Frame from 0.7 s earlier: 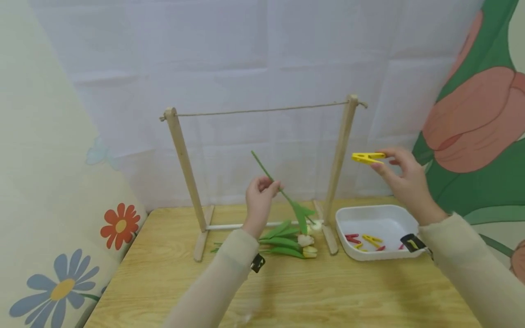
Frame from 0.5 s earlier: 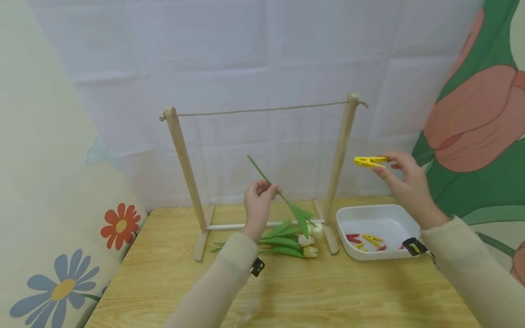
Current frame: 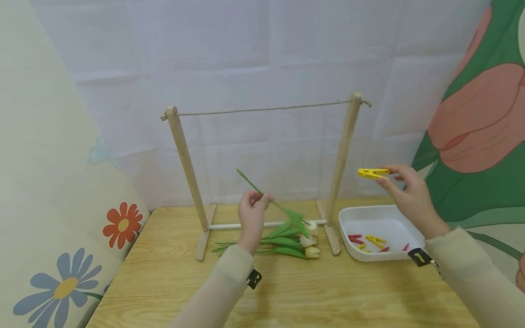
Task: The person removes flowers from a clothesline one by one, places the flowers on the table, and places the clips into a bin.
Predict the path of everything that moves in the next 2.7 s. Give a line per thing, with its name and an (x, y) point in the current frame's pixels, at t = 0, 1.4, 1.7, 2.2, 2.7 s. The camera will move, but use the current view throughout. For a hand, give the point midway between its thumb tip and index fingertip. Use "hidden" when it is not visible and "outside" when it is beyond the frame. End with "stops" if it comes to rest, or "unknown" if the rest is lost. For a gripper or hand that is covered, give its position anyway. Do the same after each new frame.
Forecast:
white tulip with green stem: (284, 210) (278, 231) stops
yellow clothespin: (373, 172) (365, 200) (362, 204) (357, 210) (355, 213)
left hand: (269, 194) (252, 230) (250, 234) (248, 239) (246, 243)
right hand: (384, 174) (372, 200) (368, 204) (363, 210) (360, 213)

